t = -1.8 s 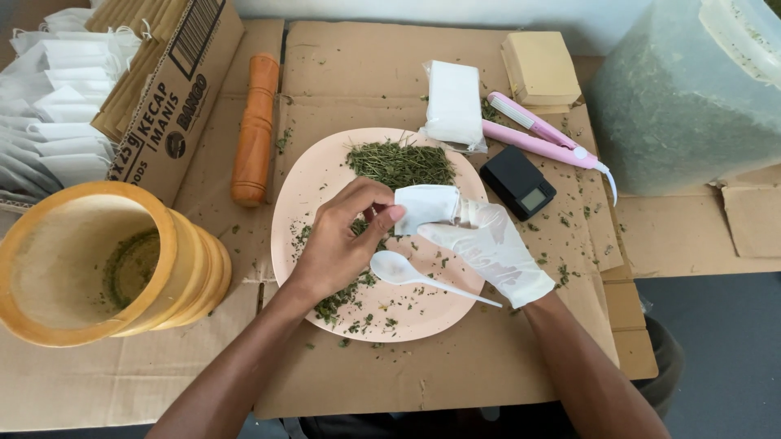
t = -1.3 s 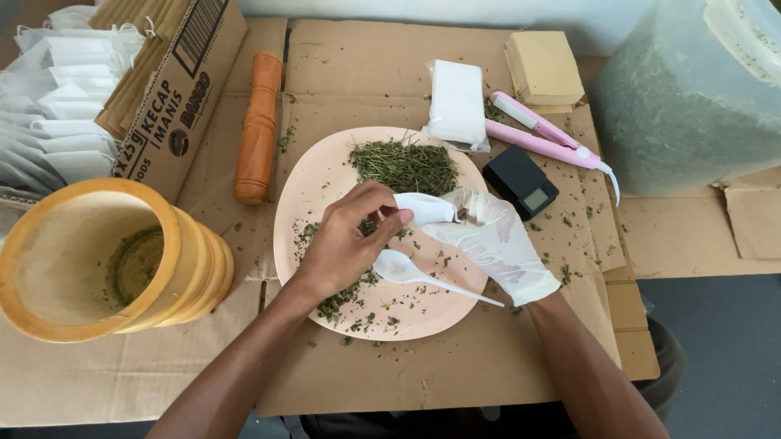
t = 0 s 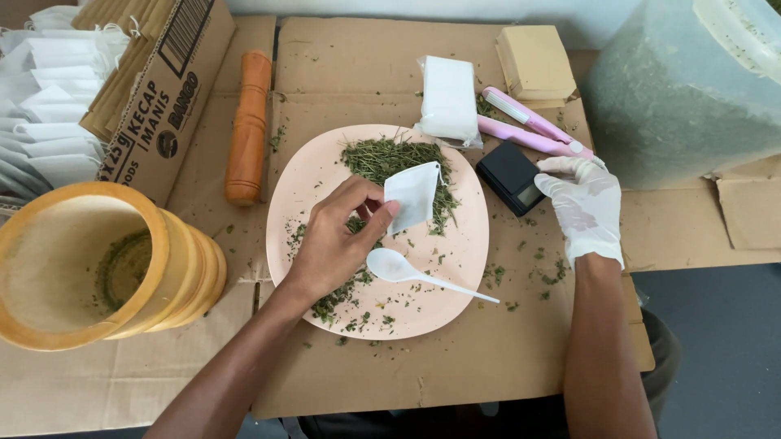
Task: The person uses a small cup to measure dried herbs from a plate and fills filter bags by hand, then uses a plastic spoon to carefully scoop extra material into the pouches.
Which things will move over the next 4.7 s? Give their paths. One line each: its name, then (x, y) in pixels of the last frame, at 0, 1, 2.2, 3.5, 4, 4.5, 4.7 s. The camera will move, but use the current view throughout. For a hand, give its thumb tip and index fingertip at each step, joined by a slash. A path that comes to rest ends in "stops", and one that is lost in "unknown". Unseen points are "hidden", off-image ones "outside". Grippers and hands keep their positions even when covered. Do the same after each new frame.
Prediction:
white filter bag: (411, 196) (428, 211) (415, 221) (422, 233) (520, 152) stops
left hand: (391, 209)/(389, 212) (401, 219)/(408, 217) (416, 246)/(416, 218) (409, 231)/(401, 240) (404, 226)/(408, 234) (397, 221)/(400, 227) (395, 218)/(397, 219)
right hand: (541, 180)/(543, 164) (414, 238)/(416, 214) (402, 243)/(406, 221) (431, 227)/(432, 212) (530, 150)/(541, 139) (556, 153)/(577, 145) (553, 153)/(574, 146)

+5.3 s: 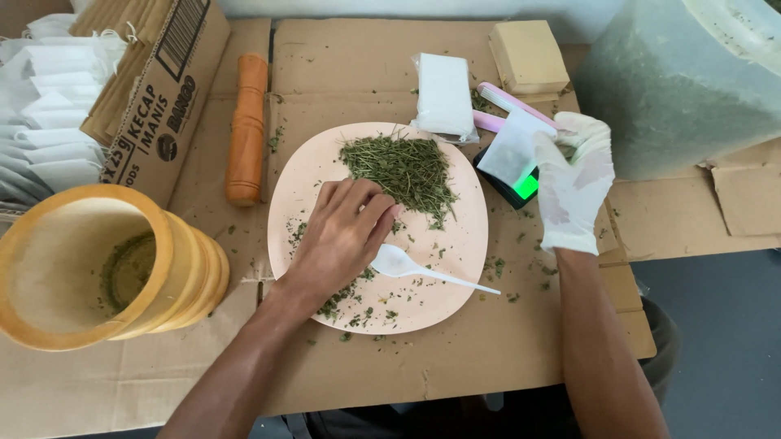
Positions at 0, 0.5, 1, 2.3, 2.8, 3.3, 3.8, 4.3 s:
white filter bag: (515, 148) (388, 185) (213, 79) (106, 172) (98, 171) (88, 170) (77, 168) (77, 168)
left hand: (394, 210)/(392, 213) (346, 199)/(362, 184) (20, 87)/(6, 98) (51, 146)/(39, 66) (54, 157)/(8, 53) (80, 187)/outside (83, 178)/(11, 71) (73, 177)/outside
right hand: (540, 135)/(560, 119) (380, 197)/(365, 159) (200, 70)/(209, 81) (113, 143)/(108, 129) (124, 175)/(121, 163) (97, 176)/(95, 153) (105, 39)/outside (108, 65)/(83, 32)

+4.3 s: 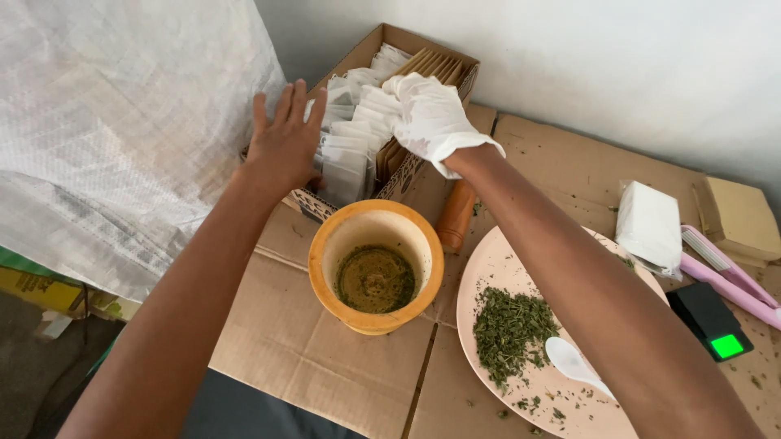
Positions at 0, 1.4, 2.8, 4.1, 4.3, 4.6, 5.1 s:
white filter bag: hidden hidden hidden (613, 293) (622, 306) (627, 319) (628, 323)
plastic-wrapped pack of white filter bags: (649, 227) (670, 222) (662, 225) (649, 229) stops
left hand: (318, 179)/(322, 91) (617, 252)/(609, 234) (653, 265)/(671, 230) (625, 313)/(637, 285) (631, 322)/(640, 309) (646, 330)/(649, 314) (626, 321)/(636, 320)
right hand: (396, 116)/(388, 89) (640, 283)/(648, 260) (666, 259)/(674, 239) (642, 312)/(633, 300) (641, 319)/(631, 314) (645, 324)/(633, 315) (647, 327)/(634, 320)

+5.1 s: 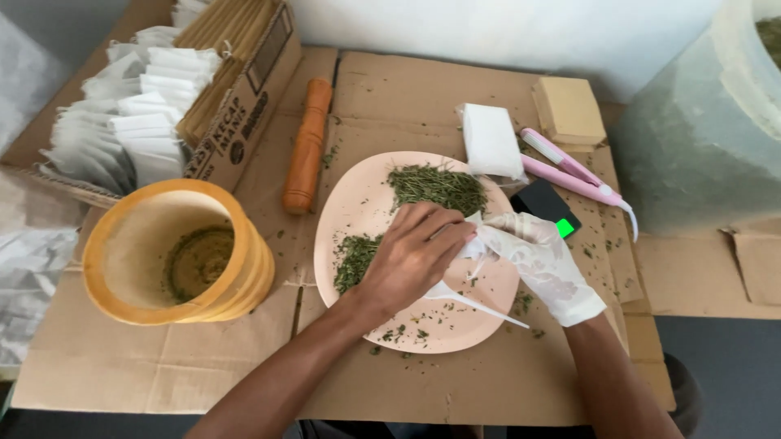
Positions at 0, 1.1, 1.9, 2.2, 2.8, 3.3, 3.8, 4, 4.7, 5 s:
white filter bag: (472, 238) (449, 224) (456, 236) (457, 238) (457, 239) (431, 210) (395, 187) (387, 197) (383, 208) (385, 207)
white plastic spoon: (465, 300) (465, 300) (465, 300) (465, 300) (465, 300) (465, 300) (460, 286) (465, 261) (482, 216) (478, 213)
left hand: (465, 237)/(471, 234) (446, 211)/(454, 210) (460, 228)/(468, 226) (477, 244)/(481, 207) (480, 261)/(473, 214) (449, 224)/(443, 183) (416, 201)/(409, 160) (408, 210)/(402, 172) (404, 221)/(396, 183) (403, 220)/(396, 179)
right hand: (491, 236)/(483, 233) (475, 234)/(471, 218) (470, 246)/(467, 226) (472, 244)/(466, 221) (474, 240)/(467, 217) (470, 270)/(467, 255) (467, 303)/(472, 292) (471, 279)/(470, 267) (492, 241)/(483, 213) (491, 217)/(492, 203)

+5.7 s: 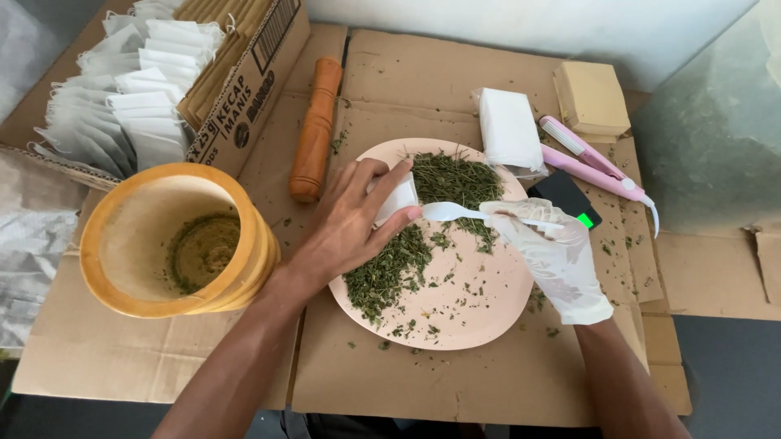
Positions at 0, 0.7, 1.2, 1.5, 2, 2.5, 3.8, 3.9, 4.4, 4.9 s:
white plastic spoon: (480, 216) (477, 217) (467, 221) (468, 218) (467, 230) (501, 206) (462, 207) (446, 214) stops
right hand: (491, 226)/(488, 209) (486, 225)/(488, 210) (473, 227)/(472, 216) (483, 219)/(480, 212) (491, 220)/(480, 215) (538, 196)/(528, 193) (485, 194)/(474, 192) (468, 200)/(455, 195) (450, 210)/(452, 207) (439, 203)/(443, 201)

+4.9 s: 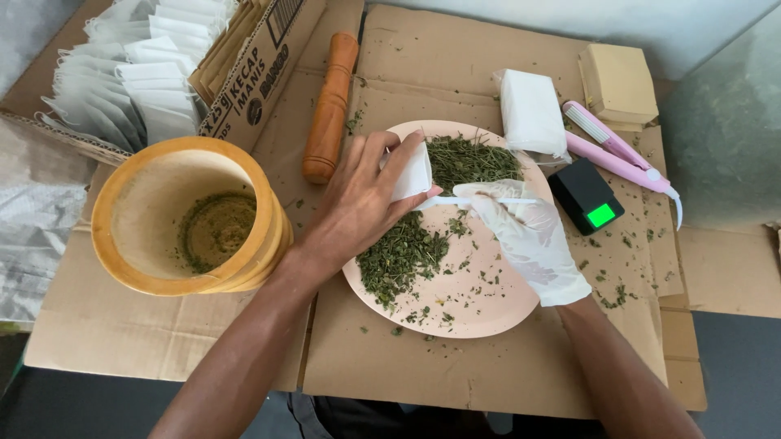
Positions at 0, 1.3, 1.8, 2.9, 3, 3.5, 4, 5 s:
white plastic spoon: (460, 200) (461, 217) (480, 203) (487, 212) (487, 213) (482, 219) (486, 217) (465, 219)
left hand: (427, 191)/(422, 136) (430, 193)/(424, 140) (438, 201)/(423, 144) (439, 209)/(422, 149) stops
right hand: (455, 190)/(459, 188) (472, 198)/(468, 199) (506, 185)/(491, 189) (503, 186)/(492, 196) (501, 189)/(492, 202) (499, 194)/(486, 210) (504, 195)/(489, 204) (489, 196)/(471, 205)

